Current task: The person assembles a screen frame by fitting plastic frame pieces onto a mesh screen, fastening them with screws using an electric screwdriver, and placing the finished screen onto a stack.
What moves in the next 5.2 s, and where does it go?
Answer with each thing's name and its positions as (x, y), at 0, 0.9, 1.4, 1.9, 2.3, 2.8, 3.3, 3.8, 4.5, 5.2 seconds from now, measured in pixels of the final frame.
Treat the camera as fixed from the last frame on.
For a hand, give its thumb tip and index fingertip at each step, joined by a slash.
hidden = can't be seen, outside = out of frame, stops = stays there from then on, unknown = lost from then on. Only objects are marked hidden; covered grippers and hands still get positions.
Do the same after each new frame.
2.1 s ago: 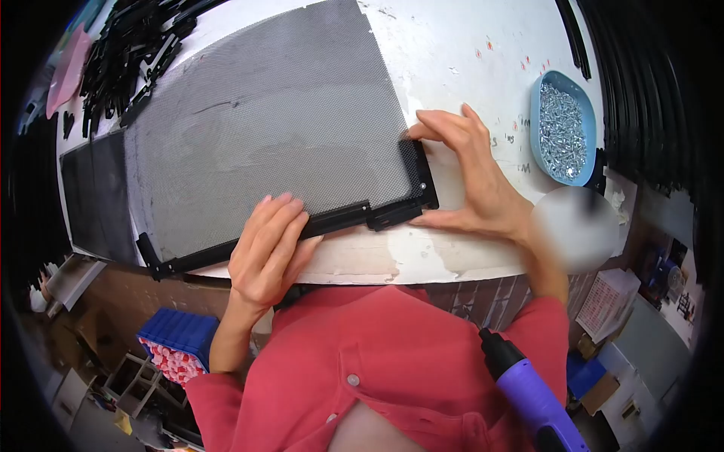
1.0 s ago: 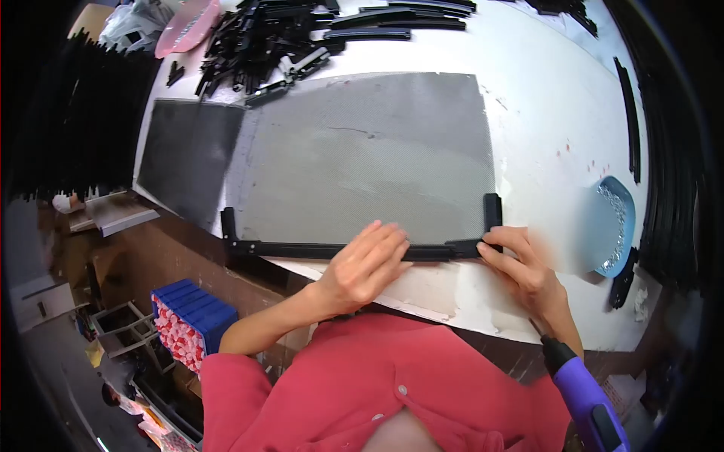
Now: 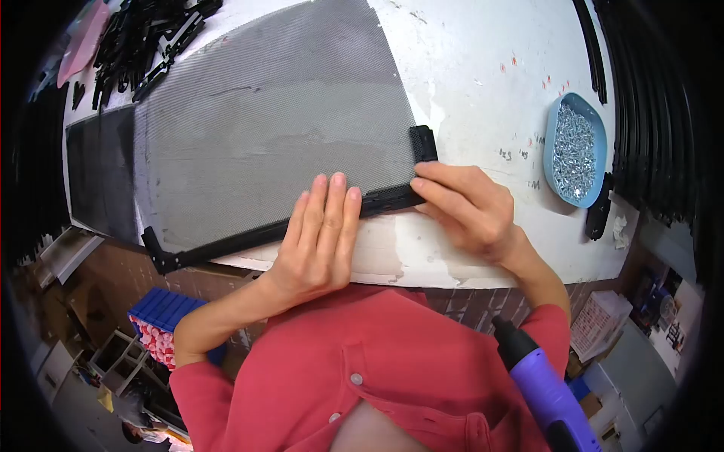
purple electric screwdriver: (545, 390) (545, 390) (545, 390) (545, 390) (545, 390) (545, 390) (545, 390) (528, 384) (482, 406) (555, 294)
small silver screw: hidden hidden hidden hidden (521, 180) (522, 188) hidden hidden (372, 284) (372, 233)
left hand: (342, 216)/(348, 187) (194, 35)/outside unknown
right hand: (428, 203)/(421, 183) (572, 156)/(575, 139) (579, 145)/(585, 142) (581, 150)/(586, 152) (529, 170)/(543, 171) (503, 203)/(530, 201) (629, 290)/(625, 202) outside outside (583, 371)/(568, 282)

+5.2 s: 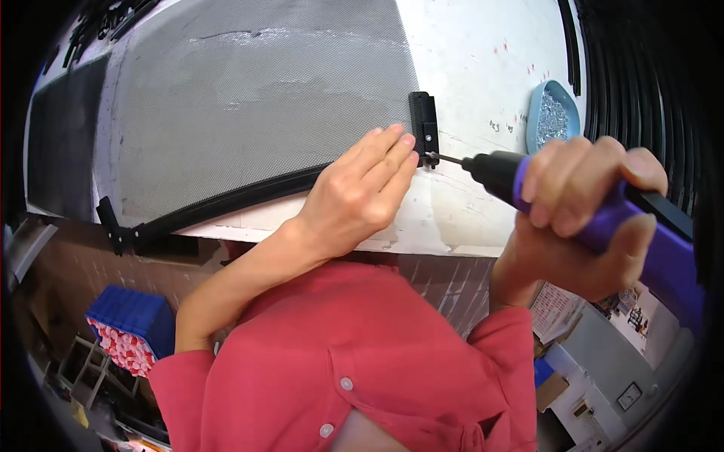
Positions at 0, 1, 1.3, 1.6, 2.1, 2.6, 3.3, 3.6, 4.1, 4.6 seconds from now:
purple electric screwdriver: (594, 215) (581, 194) (644, 321) (627, 328) (616, 337) (625, 331) (594, 342) (596, 328) (599, 323) (557, 247)
small silver screw: (431, 155) (415, 153) hidden hidden hidden hidden hidden hidden (412, 157) (412, 157)
small silver screw: hidden hidden hidden hidden hidden hidden (394, 165) (386, 169) (377, 191) (299, 173)
left hand: (394, 173)/(409, 154) (395, 173)/(403, 158) (420, 177)/(419, 164) (554, 130)/(558, 130) (566, 117)/(580, 120) (517, 143)/(516, 86) (384, 165)/(382, 122) (374, 149)/(360, 112) (372, 178)/(353, 118) (354, 186)/(312, 97)
right hand: (643, 259)/(633, 169) (545, 182)/(541, 132) (638, 390)/(669, 358) (612, 364)/(638, 321) (605, 373)/(627, 329) (630, 381)/(651, 324) outside/(652, 393) outside/(655, 387) outside/(655, 385) (573, 293)/(537, 168)

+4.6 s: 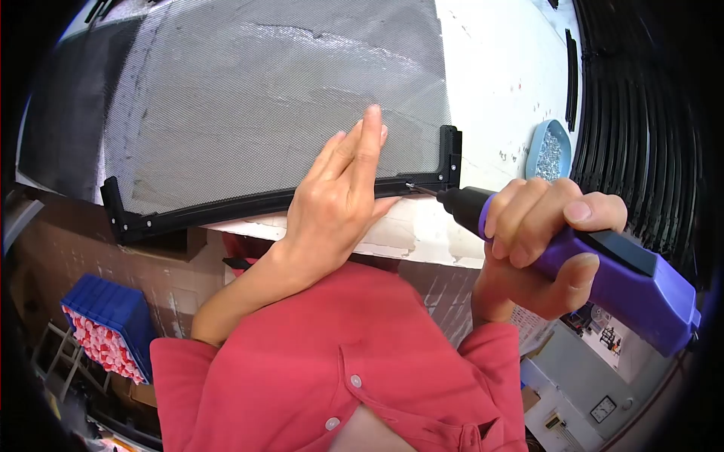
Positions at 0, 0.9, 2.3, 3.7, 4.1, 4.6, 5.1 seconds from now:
gray mesh screen with black frame rail: (283, 81) (283, 81) (385, 34) (455, 55) (400, 54) stops
black L-shaped corner connector: (448, 174) (448, 174) (375, 306) (393, 219) (326, 220) (313, 223) (313, 223)
purple electric screwdriver: (571, 254) (566, 250) (570, 350) stops
short black plastic frame strip: outside outside outside outside outside outside (468, 128)
small silver screw: (409, 185) (405, 176) hidden (404, 171) (321, 166) (309, 172) (309, 172)
left hand: (389, 198)/(380, 113) (393, 191)/(376, 122) (172, 164)/(181, 46) outside outside outside (457, 129)/(448, 154)
right hand: (592, 274)/(577, 209) (549, 237)/(554, 188) (569, 122)/(580, 69) (538, 101)/(529, 108) (486, 93)/(483, 78) (519, 84)/(532, 62) (540, 122)/(537, 112)

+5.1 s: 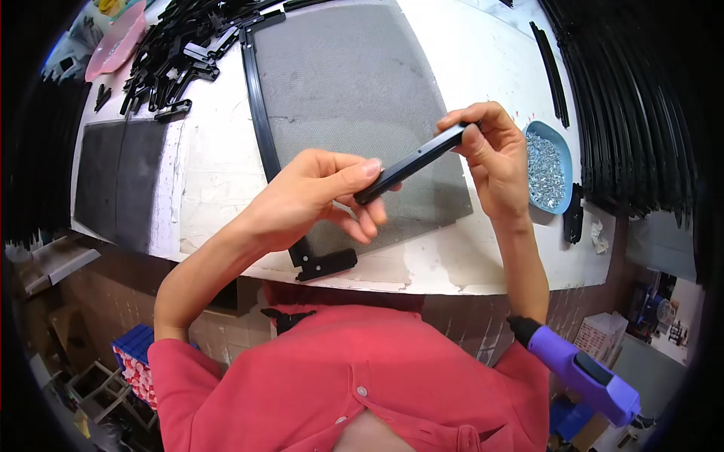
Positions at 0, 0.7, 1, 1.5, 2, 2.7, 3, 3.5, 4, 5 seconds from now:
gray mesh screen with black frame rail: (353, 122) (355, 138) (357, 140) (367, 146) (378, 153) (383, 149) (382, 148) (369, 126) stops
black L-shaped corner connector: (310, 264) (311, 266) (305, 262) (309, 266) (321, 273) (327, 260) (323, 246) (318, 250) stops
short black plastic frame strip: (414, 162) (436, 204) (435, 208) (440, 241) (428, 247) (421, 247) (415, 247) (421, 246) (415, 231) (415, 231)
small silver screw: (290, 224) (292, 225) (297, 226) (296, 217) (308, 224) (320, 223) (320, 223) (306, 211) stops
left hand: (379, 167)/(391, 189) (316, 234)/(270, 186) (339, 242)/(319, 199) (342, 237)/(332, 203) (350, 243)/(345, 213) (354, 243)/(309, 195) (371, 273)/(369, 251) (371, 271)/(368, 256) (387, 253)/(375, 222) (388, 242)/(394, 226)
right hand: (464, 130)/(460, 122) (429, 218)/(423, 209) (428, 223)/(421, 212) (424, 253)/(418, 243) (414, 256)/(406, 247) (404, 263)/(397, 256) (403, 263)/(394, 253) (410, 270)/(395, 259) (532, 181)/(537, 170) (543, 161)/(545, 163)

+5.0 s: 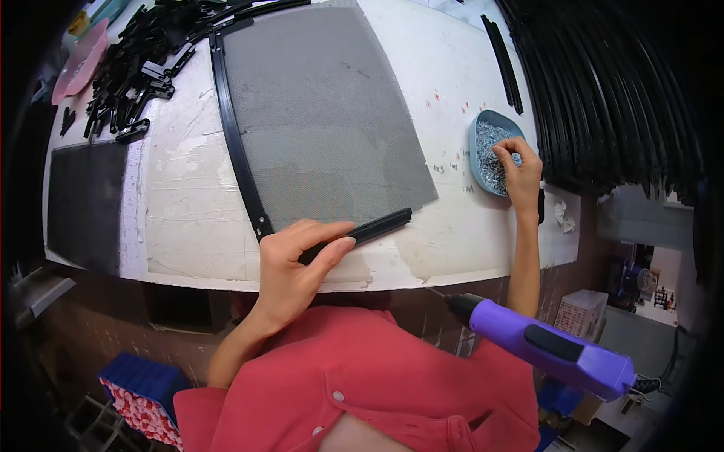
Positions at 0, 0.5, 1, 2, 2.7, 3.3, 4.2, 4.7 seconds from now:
purple electric screwdriver: (543, 345) (543, 345) (543, 345) (437, 337) (417, 337) (376, 266) (572, 307) (572, 309)
small silver screw: hidden hidden hidden (370, 287) (371, 288) (297, 253) hidden hidden
left hand: (342, 241)/(346, 226) (387, 261)/(398, 225) (370, 217)/(376, 217) (343, 289)/(349, 293) (340, 287)/(346, 298) (342, 258)/(294, 199) (390, 230)/(396, 167) (489, 154)/(489, 152)
right hand: (496, 148)/(498, 150) (415, 212)/(414, 203) (382, 215)/(358, 211) (463, 436)/(445, 369) (438, 426)/(402, 370) (426, 339)/(331, 231) (584, 372)/(626, 279) (568, 334)/(576, 282)

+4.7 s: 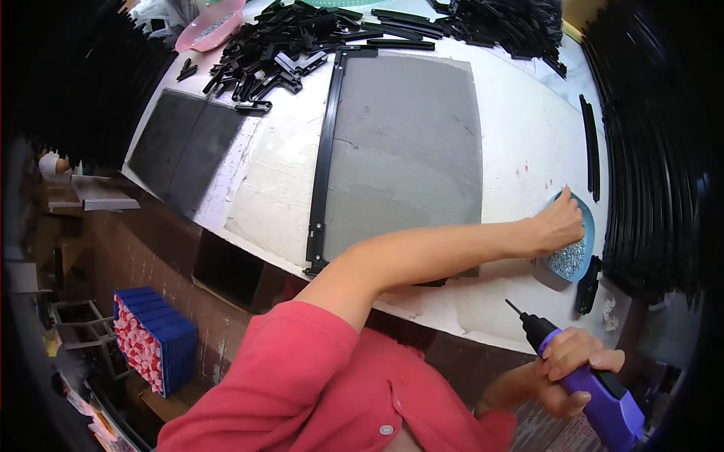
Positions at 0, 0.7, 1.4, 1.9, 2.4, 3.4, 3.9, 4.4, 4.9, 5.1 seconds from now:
purple electric screwdriver: (586, 382) (517, 363) (482, 364) (452, 286) (426, 266) (577, 361) stops
black L-shaped corner connector: hidden hidden hidden hidden hidden hidden (522, 45) (522, 45) (507, 220) (484, 253)
small silver screw: hidden (410, 308) (384, 279) (361, 253) (353, 236) hidden hidden hidden hidden hidden
left hand: (559, 233)/(559, 231) (409, 309)/(398, 227) (400, 324)/(420, 264) (402, 287)/(389, 213) (400, 282)/(385, 212) (419, 294)/(427, 258) (405, 293)/(404, 269) (406, 293)/(402, 265) (410, 284)/(407, 262) (410, 285)/(407, 268)
right hand: (575, 402)/(597, 357) (521, 436)/(548, 378) (468, 451)/(483, 399) (437, 320)/(448, 263) (400, 300)/(421, 250) (616, 344)/(564, 291) (510, 86)/(513, 69) (503, 42)/(489, 21) (499, 237)/(510, 209) (497, 273)/(506, 225)

